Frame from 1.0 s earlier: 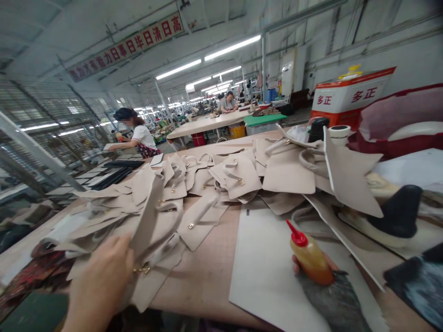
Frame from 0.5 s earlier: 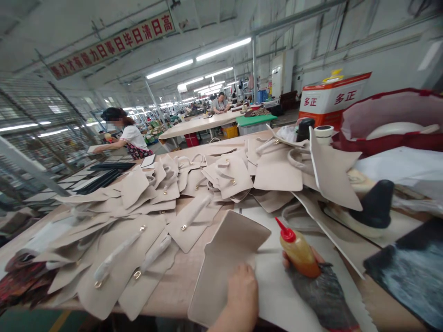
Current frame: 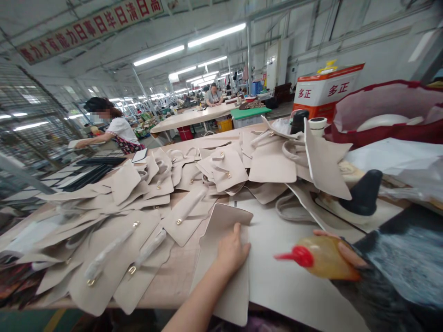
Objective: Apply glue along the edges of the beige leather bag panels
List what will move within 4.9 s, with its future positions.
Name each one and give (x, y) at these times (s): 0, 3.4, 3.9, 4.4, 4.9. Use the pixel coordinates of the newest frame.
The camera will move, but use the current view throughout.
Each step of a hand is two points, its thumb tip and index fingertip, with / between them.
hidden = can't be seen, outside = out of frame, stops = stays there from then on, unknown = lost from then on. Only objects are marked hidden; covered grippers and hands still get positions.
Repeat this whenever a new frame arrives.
glue bottle with red nozzle: (324, 257) hidden (304, 252) (279, 245) (265, 229)
beige leather bag panel: (223, 258) (234, 157) stops
beige leather bag panel: (188, 216) (210, 269) (209, 264) stops
left hand: (247, 246)/(239, 228) (173, 240)/(174, 232) (232, 266)/(228, 263) (222, 253)/(228, 251) (223, 252)/(230, 252)

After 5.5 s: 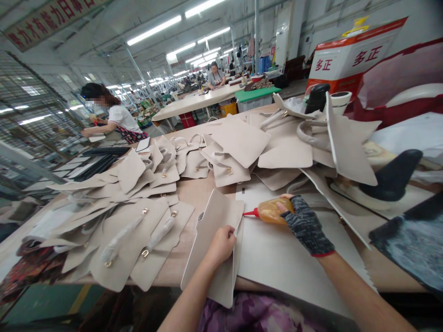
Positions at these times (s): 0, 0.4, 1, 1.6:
glue bottle with red nozzle: (274, 211) (275, 214) (277, 233) (278, 264)
right hand: (281, 203)/(281, 198) (282, 206)/(282, 201) (283, 223)/(284, 217) (286, 251)/(285, 244)

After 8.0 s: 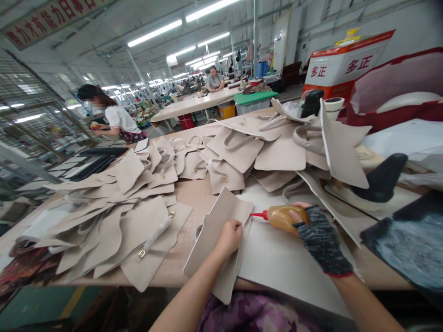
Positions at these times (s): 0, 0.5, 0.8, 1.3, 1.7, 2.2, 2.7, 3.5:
glue bottle with red nozzle: (286, 218) (286, 216) (285, 218) (287, 217) (285, 234) (286, 259) (283, 273) (310, 246)
left hand: (240, 228)/(246, 230) (241, 228)/(246, 230) (242, 228)/(247, 230) (242, 227)/(247, 230) (242, 228)/(246, 230) (243, 228)/(247, 231) (243, 228)/(247, 230) (243, 238)/(248, 238)
right hand: (294, 213)/(294, 206) (294, 211)/(290, 205) (294, 212)/(292, 203) (295, 212)/(294, 205) (294, 226)/(295, 221) (295, 247)/(294, 243) (292, 260)/(290, 256) (322, 243)/(304, 244)

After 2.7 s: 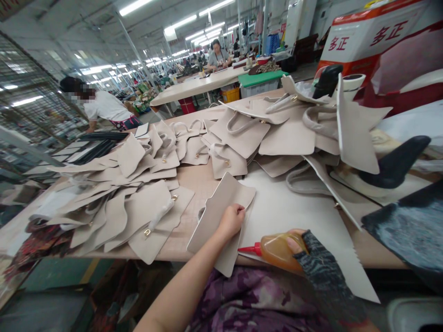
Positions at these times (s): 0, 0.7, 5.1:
glue bottle with red nozzle: (281, 251) (309, 228) hidden
beige leather bag panel: (222, 221) (221, 220) (258, 107)
beige leather bag panel: (161, 222) (161, 222) (195, 214)
left hand: (244, 211)/(247, 213) (243, 220)/(248, 220) (213, 220)/(215, 221)
right hand: (291, 240)/(289, 236) (321, 225)/(303, 225) unknown

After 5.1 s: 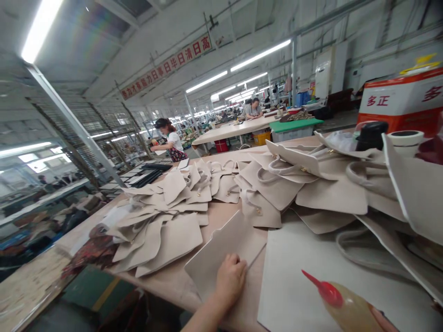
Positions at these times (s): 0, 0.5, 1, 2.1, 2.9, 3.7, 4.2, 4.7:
glue bottle with red nozzle: hidden hidden hidden (321, 263) (323, 285) outside outside (372, 316)
beige leather bag panel: (225, 255) (227, 270) (241, 279) stops
left hand: (244, 270)/(246, 272) (246, 267)/(251, 268) (266, 269)/(271, 271) (267, 266)/(273, 271) (267, 267)/(273, 271) (268, 267)/(274, 270) (270, 269)/(275, 273) (272, 287)/(278, 285)

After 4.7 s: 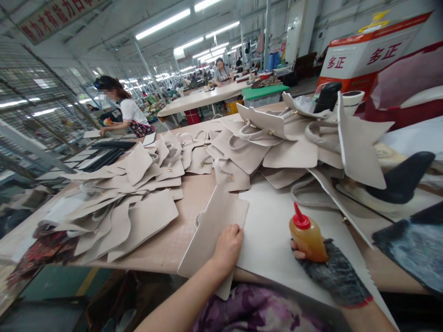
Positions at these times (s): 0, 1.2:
beige leather bag panel: (215, 238) (230, 242)
left hand: (241, 238)/(246, 235) (249, 243)/(250, 227)

